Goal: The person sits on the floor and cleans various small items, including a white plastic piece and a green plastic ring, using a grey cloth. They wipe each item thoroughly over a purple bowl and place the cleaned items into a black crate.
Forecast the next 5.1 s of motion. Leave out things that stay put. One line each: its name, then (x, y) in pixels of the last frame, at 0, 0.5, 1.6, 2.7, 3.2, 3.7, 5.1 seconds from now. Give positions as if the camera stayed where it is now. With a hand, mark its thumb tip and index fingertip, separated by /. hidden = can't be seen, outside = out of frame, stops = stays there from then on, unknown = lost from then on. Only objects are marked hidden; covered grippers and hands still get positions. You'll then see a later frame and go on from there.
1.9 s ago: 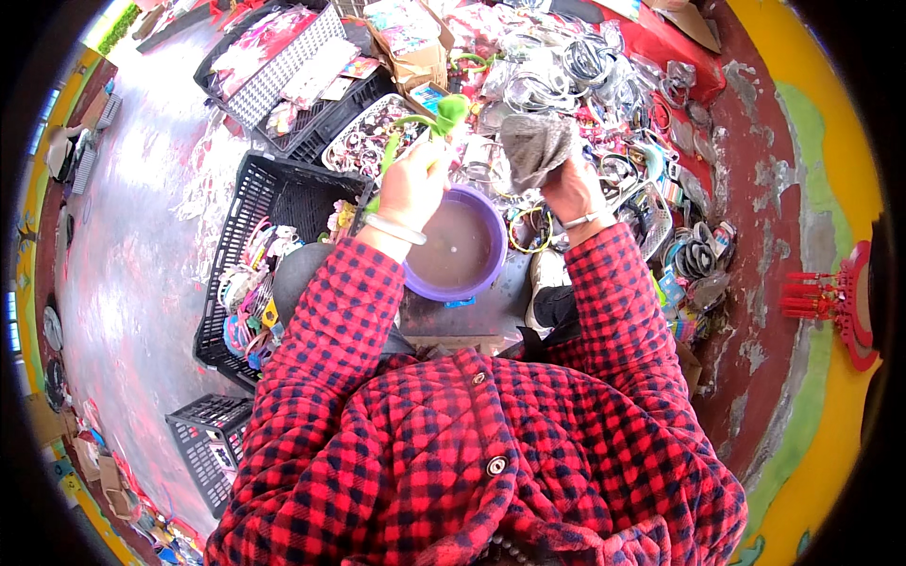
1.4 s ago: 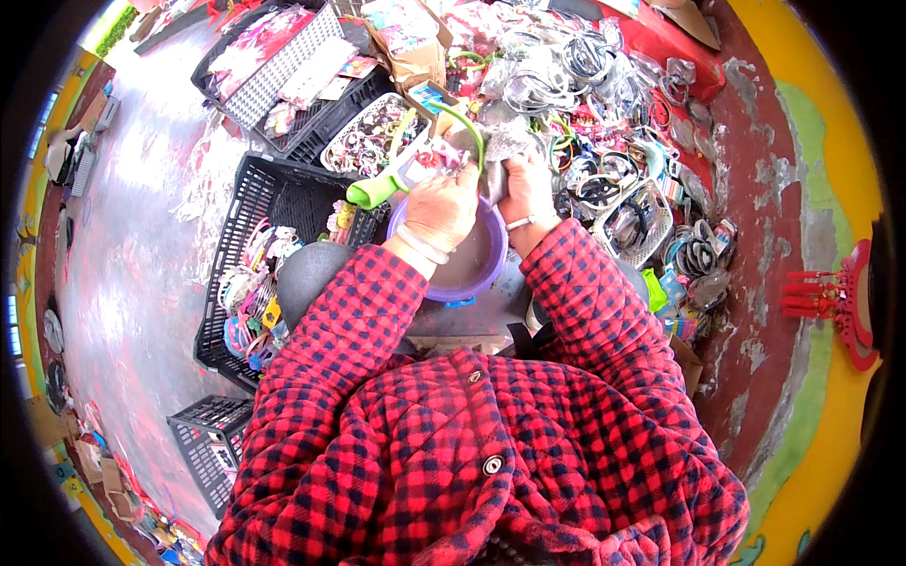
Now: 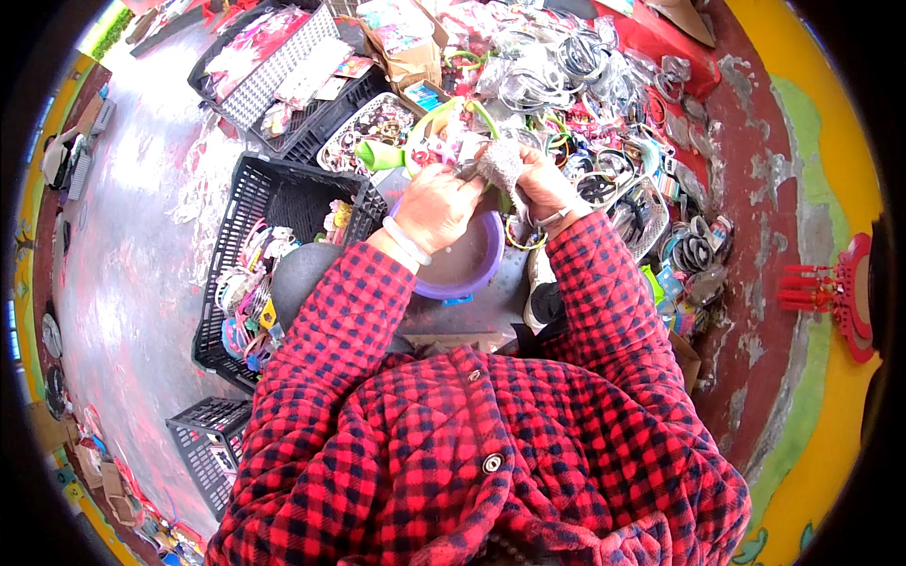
green headband with ears: (446, 130) (463, 146) (460, 152) (418, 153) (481, 181) (471, 183) (486, 165)
grey cloth: (501, 167) (491, 158) (494, 161) (523, 160) (468, 179) (473, 195) (450, 172)
left hand: (475, 197)/(482, 185) (474, 208)/(472, 205) (474, 215)/(475, 212) (382, 129)/(399, 116) (448, 149)/(464, 137) (442, 149)/(462, 137) (419, 138)/(466, 136)
right hand: (498, 159)/(486, 149) (500, 167)/(506, 162) (511, 152)/(513, 159) (551, 131)/(539, 127) (461, 175)/(460, 151) (468, 180)/(456, 164) (458, 171)/(453, 155)

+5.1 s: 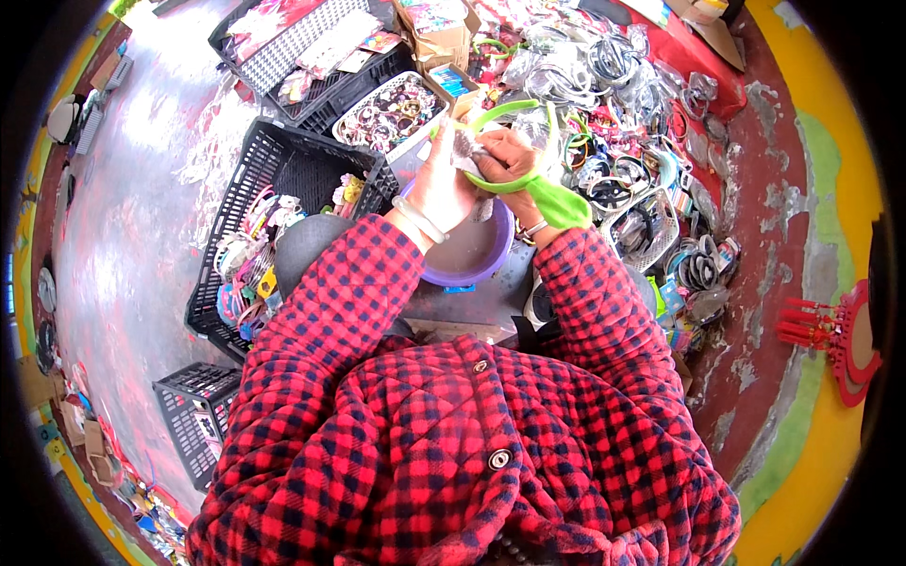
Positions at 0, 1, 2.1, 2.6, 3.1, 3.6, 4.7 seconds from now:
green headband with ears: (510, 156) (497, 188) (482, 161) (508, 171) (506, 165) (523, 188) (523, 187)
grey cloth: (471, 158) (469, 237) (482, 186) (515, 125) (491, 148) (540, 129) (520, 139)
left hand: (443, 120)/(492, 123) (482, 141)/(501, 139) (453, 135)/(472, 137) (485, 170)/(492, 184) (490, 180)/(496, 188) (496, 180)/(500, 196) (496, 179)/(503, 189)
right hand: (479, 158)/(476, 142) (483, 238)/(468, 237) (497, 159)/(488, 146) (529, 133)/(535, 119) (509, 141)/(503, 131) (539, 134)/(549, 126) (527, 146)/(528, 135)

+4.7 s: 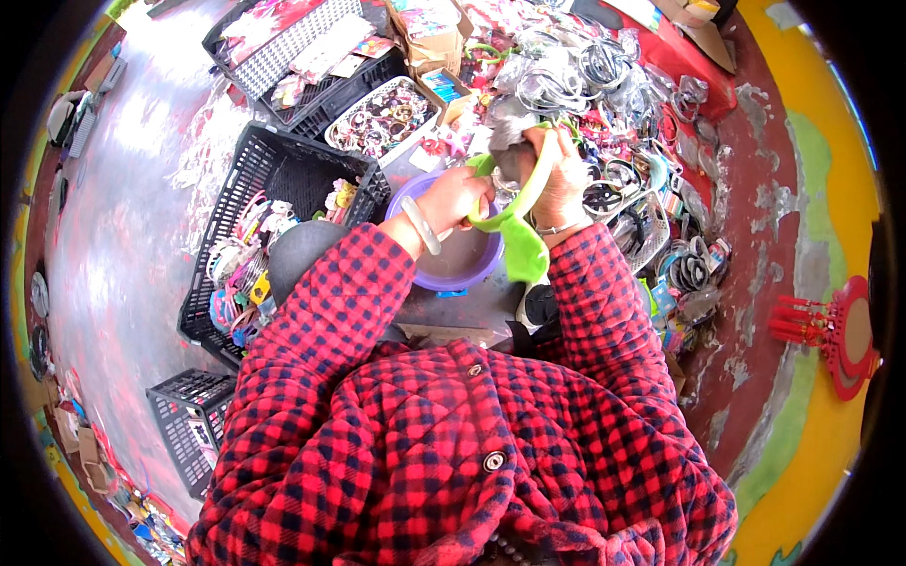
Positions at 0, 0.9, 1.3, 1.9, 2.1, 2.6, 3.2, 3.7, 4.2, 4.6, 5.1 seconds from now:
green headband with ears: (515, 191) (507, 192) (512, 189) (518, 182) (503, 180) (485, 183) (484, 178) (474, 184) (468, 165) (400, 120) (242, 183)
grey cloth: (512, 144) (508, 140) (514, 130) (485, 163) (482, 169) (464, 203) (453, 213) (494, 270) (555, 232) (586, 205) (552, 241)
left hand: (488, 184)/(495, 194) (488, 185)/(491, 201) (489, 176)/(493, 192) (479, 171)/(490, 179) (472, 151)/(487, 140) (463, 146)/(478, 141) (462, 137)/(471, 137) (461, 131)/(467, 132) (442, 131)/(452, 130) (359, 105)/(378, 88) (260, 176)/(257, 163)
right hand: (519, 151)/(520, 140) (522, 147)/(529, 134) (538, 137)/(544, 124) (492, 161)/(487, 149) (488, 164)/(480, 147) (469, 203)/(459, 194) (468, 212)/(456, 203) (490, 243)/(469, 243) (637, 212)/(599, 206) (630, 175)/(608, 171) (570, 195)/(557, 190)

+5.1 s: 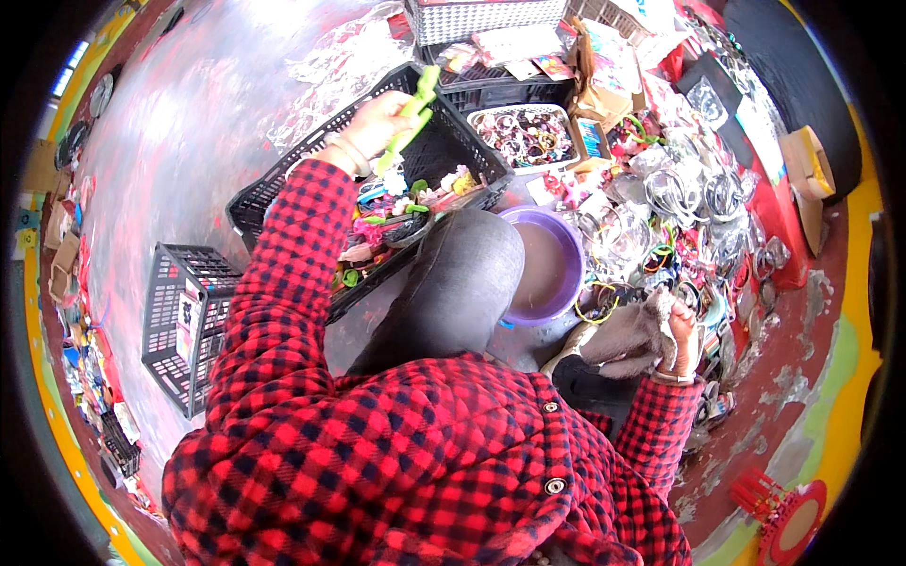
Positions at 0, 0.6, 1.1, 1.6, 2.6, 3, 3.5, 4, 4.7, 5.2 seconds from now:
green headband with ears: (409, 119) (451, 143) (460, 162) (447, 176) (453, 171) stops
grey cloth: (633, 335) (613, 311) (608, 308) (608, 305) (610, 307) (602, 314) (645, 288) (719, 318) (666, 299) (702, 325)
left hand: (416, 121)/(419, 107) (447, 158)/(451, 148) (453, 178)/(453, 175) (447, 164)/(443, 173) (432, 177)/(432, 172) (472, 140)/(478, 135) (626, 277)/(639, 270) (624, 255)/(628, 249) (617, 279)/(619, 277) (633, 271)/(635, 265)
right hand: (667, 308)/(659, 298) (641, 288)/(634, 279) (632, 294)/(624, 279) (631, 293)/(621, 279) (633, 298)/(627, 280) (615, 308)/(605, 290) (690, 300)/(681, 278) (743, 301)/(735, 298) (688, 290)/(683, 287) (730, 312)/(728, 301)

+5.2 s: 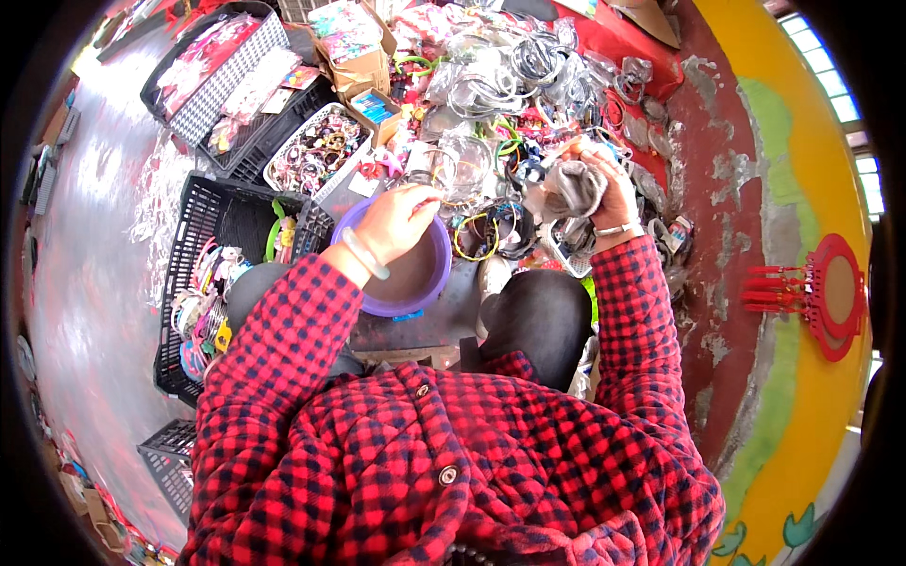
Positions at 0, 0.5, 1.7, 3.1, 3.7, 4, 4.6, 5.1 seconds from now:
grey cloth: (569, 191) (576, 207) (542, 158) (428, 182) (437, 158) (459, 153) (439, 154) (470, 146)
white plastic headband: hidden (533, 182) (424, 161) (418, 152) (424, 180) (429, 180) (420, 181) (423, 160)
left hand: (436, 205)/(438, 197) (438, 200)/(441, 189) (432, 178)/(436, 170) (430, 216)/(442, 196) (430, 210)/(439, 196) (435, 217)/(444, 207) (429, 215)/(437, 207) (412, 191)/(427, 182)
right hand: (589, 157)/(580, 148) (602, 172)/(585, 149) (584, 123)/(558, 110) (452, 170)/(443, 153) (451, 172)/(444, 152) (458, 163)/(457, 148) (453, 172)/(446, 155) (488, 135)/(486, 124)

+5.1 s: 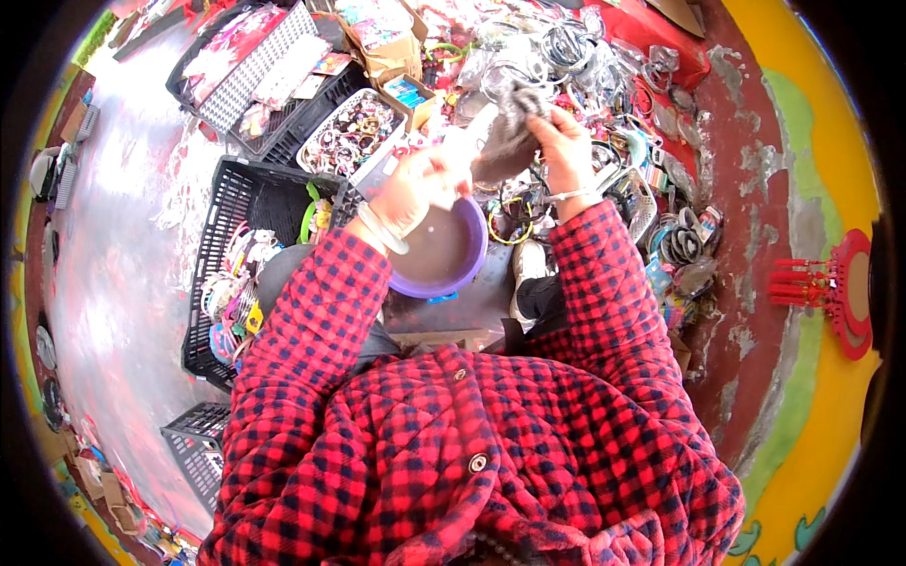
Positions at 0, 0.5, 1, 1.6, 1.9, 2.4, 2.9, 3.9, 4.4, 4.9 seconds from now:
grey cloth: (512, 127) (516, 151) (520, 143) (490, 157) (459, 184) (462, 196) (470, 189) (468, 197) (477, 196) (483, 192)
white plastic headband: (470, 139) (447, 145) (471, 156) (419, 132) (423, 130) (438, 129) (445, 132) (438, 130) (430, 127) (427, 128)
left hand: (460, 167)/(473, 160) (404, 117)/(438, 114) (425, 134)/(465, 141) (389, 121)/(423, 116) (400, 125)/(428, 114) (412, 130)/(442, 116) (433, 141)/(458, 130) (438, 146)/(451, 136) (432, 140)/(450, 132) (423, 132)/(442, 126)
right hand: (530, 117)/(527, 106) (531, 113)/(530, 101) (526, 112)/(532, 94) (494, 134)/(488, 135) (454, 159)/(444, 146) (449, 171)/(452, 146) (471, 149)/(455, 143) (459, 162)/(445, 162) (471, 162)/(454, 159) (484, 149)/(464, 143)

